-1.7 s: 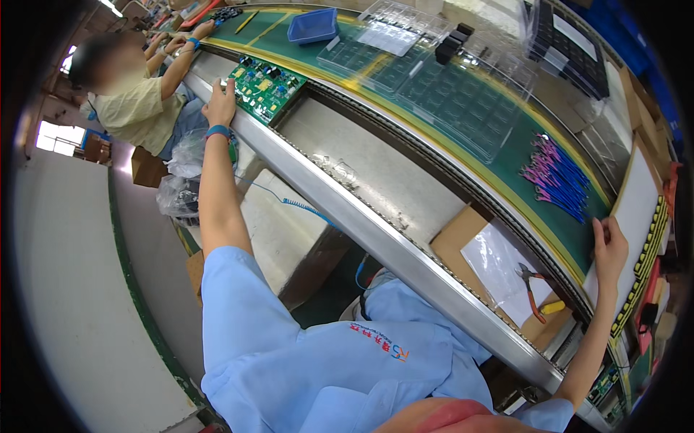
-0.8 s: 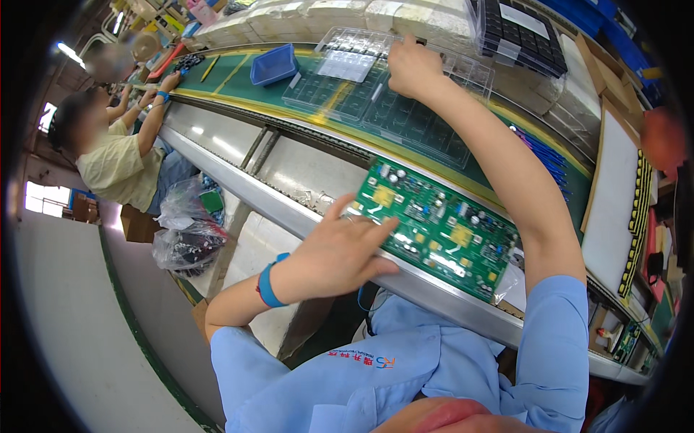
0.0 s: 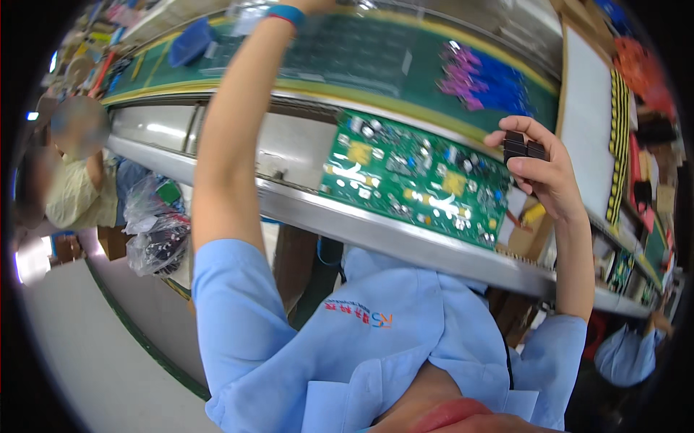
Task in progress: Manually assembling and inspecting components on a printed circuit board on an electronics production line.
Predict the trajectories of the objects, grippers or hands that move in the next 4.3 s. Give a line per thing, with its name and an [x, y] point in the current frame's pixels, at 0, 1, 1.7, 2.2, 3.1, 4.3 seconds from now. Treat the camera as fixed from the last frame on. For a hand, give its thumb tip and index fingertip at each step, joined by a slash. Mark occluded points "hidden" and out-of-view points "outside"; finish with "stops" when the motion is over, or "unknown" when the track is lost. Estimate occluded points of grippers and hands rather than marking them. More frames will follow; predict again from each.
black relay: [514, 146] [461, 219] [494, 239] stops
black relay: [535, 154] [487, 237] [491, 229] [499, 236] [483, 231] [518, 248]
black relay: hidden [328, 91] [378, 193] [445, 222] stops
black relay: hidden hidden [357, 202] [364, 199] [337, 181] [406, 209]
left hand: outside [363, 72]/[376, 52] [372, 207]/[398, 180] [370, 216]/[403, 185] [326, 198]/[347, 160] [396, 232]/[422, 194]
right hand: [510, 163]/[500, 127] [466, 235]/[467, 194] [469, 236]/[468, 212] [485, 255]/[492, 222] [484, 250]/[479, 220] [608, 149]/[611, 135]

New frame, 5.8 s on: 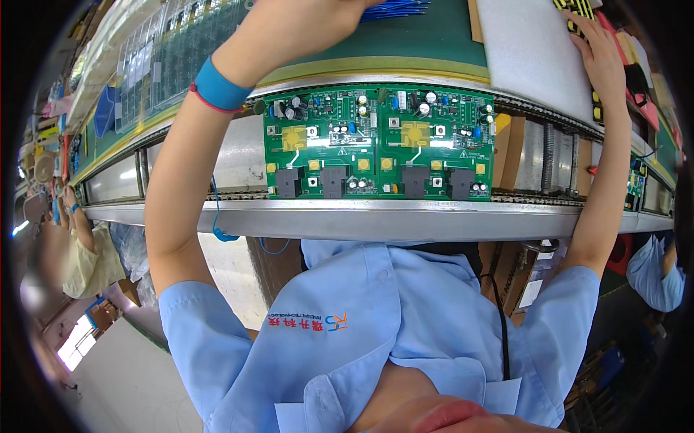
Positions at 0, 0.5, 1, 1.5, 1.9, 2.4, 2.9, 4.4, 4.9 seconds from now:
green circuit board: [377, 145] [377, 145] [377, 145] [377, 145] [377, 145] [377, 145] [377, 145] [357, 134] [357, 140]
small yellow and black transformer: hidden [593, 21] [566, 35] [508, 82] [480, 111] stops
small yellow and black transformer: hidden [597, 17] [569, 21] [526, 78] [499, 110] [496, 116] hidden [351, 104] [351, 104]
blue wire with pink ring terminal: hidden hidden hidden hidden hidden [365, 63] [382, 28] stops
left hand: outside outside [386, 70]/[388, 70] [400, 81]/[388, 77] [398, 90]/[401, 79] [386, 8]/outside [280, 22]/[252, 26] [254, 79]/[257, 85] [263, 80]/[262, 86]
right hand: [577, 34]/[568, 12] [609, 32]/[590, 7] [586, 31]/[560, 7] [519, 96]/[500, 72] [492, 127]/[481, 98] [488, 123]/[478, 100] [509, 115]/[485, 95] [382, 127]/[351, 83] [398, 124]/[365, 90]

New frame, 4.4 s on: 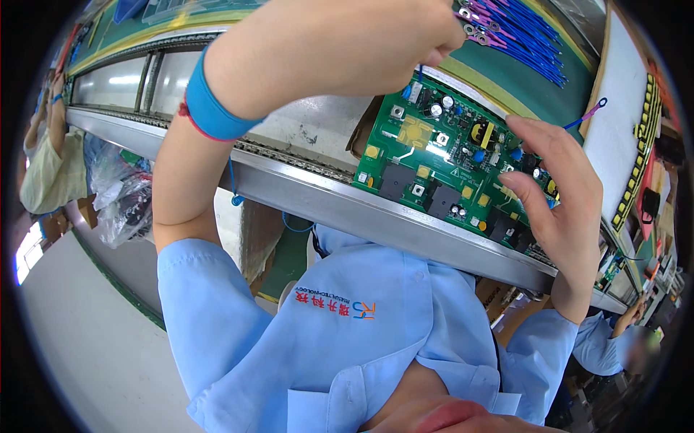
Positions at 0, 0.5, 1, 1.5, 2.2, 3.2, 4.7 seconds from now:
green circuit board: [481, 168] [482, 175] [482, 175] [482, 164] [579, 243] [612, 272] [615, 283]
blue wire with pink ring terminal: [421, 69] [426, 69] [432, 68] [438, 67] [438, 67] hidden hidden
left hand: [420, 49]/[416, 56] [420, 54]/[411, 58] [427, 78]/[415, 74] [456, 25]/[496, 11] outside [434, 6]/outside [113, 71]/[107, 80]
right hand: [510, 177]/[514, 128] [512, 175]/[509, 134] [503, 174]/[503, 134] [344, 199]/[338, 178] [506, 225]/[510, 217] [584, 253]/[588, 246] [612, 147]/[613, 137]

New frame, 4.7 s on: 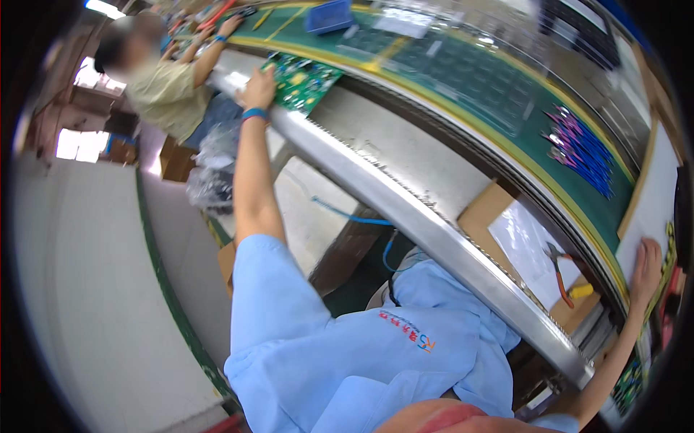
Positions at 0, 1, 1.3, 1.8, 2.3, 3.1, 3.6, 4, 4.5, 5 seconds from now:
green circuit board: [300, 83] [459, 187] [504, 219] stops
empty clear plastic tray: [445, 63] [445, 63] [451, 46] outside [622, 189] [522, 416] [509, 393] hidden hidden hidden
clear lidded tray of black relays: [580, 32] [580, 32] [580, 32] [580, 32] [580, 32] [580, 32] [580, 32] [580, 32] [569, 18] [543, 36]
left hand: [272, 68]/[260, 72] [425, 208]/[418, 146] [456, 243]/[471, 186] [367, 105]/[384, 85] [528, 106]/[526, 61] [597, 199]/[609, 161] [562, 168]/[573, 129] [512, 35]/[496, 0] outside/[516, 7] [496, 12]/[502, 20]
right hand: [645, 250]/[647, 241] [545, 94]/[550, 76] [510, 68]/[530, 58] [597, 58]/[573, 30] [651, 227]/[635, 206] outside [496, 429]/[502, 432] unknown

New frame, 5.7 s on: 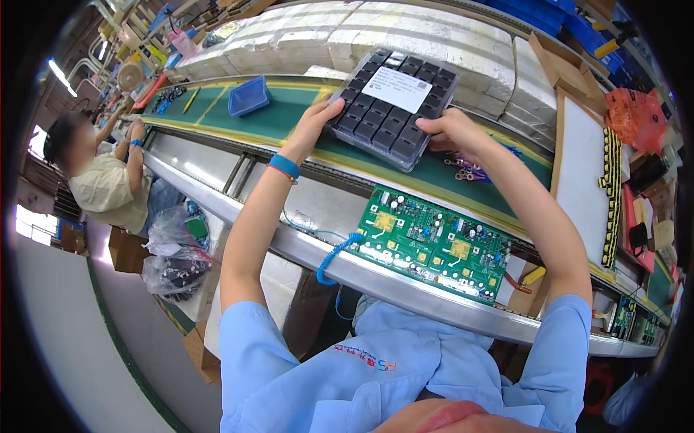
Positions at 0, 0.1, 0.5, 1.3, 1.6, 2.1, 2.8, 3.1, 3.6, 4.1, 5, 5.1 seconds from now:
clear lidded tray of black relays: [390, 106] [392, 103] [390, 101] [390, 98] [398, 99] [413, 98] [424, 99] [431, 103] [449, 108] [464, 109] [442, 102] [438, 100]
left hand: [339, 99]/[349, 102] [340, 98]/[343, 97] [344, 98]/[343, 86] [389, 146]/[385, 139] [384, 144]/[381, 138] [381, 145]/[376, 143] [379, 142]/[372, 137] [374, 143]/[368, 139] [369, 134]/[361, 131] [369, 138]/[363, 134] [379, 145]/[373, 140] [378, 145]/[373, 140]
right hand: [415, 121]/[413, 118] [418, 117]/[417, 116] [426, 88]/[435, 81] [473, 121]/[471, 112] [504, 142]/[501, 135] [505, 151]/[499, 144] [435, 79]/[434, 84] [421, 83]/[414, 92] [416, 84]/[411, 95] [442, 82]/[447, 86] [442, 77]/[433, 84] [439, 77]/[430, 83]

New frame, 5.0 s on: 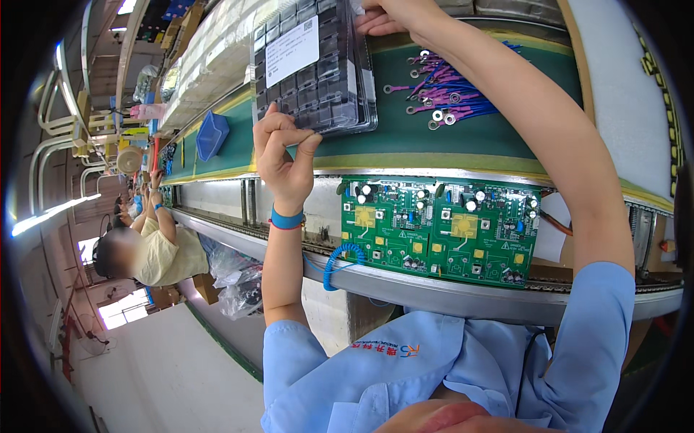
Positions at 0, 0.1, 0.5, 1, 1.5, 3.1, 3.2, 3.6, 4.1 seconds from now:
clear lidded tray of black relays: [314, 70] [312, 70] [307, 69] [207, 130] [265, 97] [257, 170] stops
left hand: [320, 135]/[308, 135] [319, 135]/[307, 137] [295, 134]/[286, 138] [216, 155]/[219, 153] [222, 153]/[208, 156] unknown
right hand: [358, 2]/[357, 14] [359, 2]/[355, 15] [369, 4]/[367, 9] [391, 11]/outside [417, 30]/[401, 15] [564, 139]/[551, 93] [524, 135]/[503, 86] [359, 100]/[334, 67] [361, 96]/[329, 65]

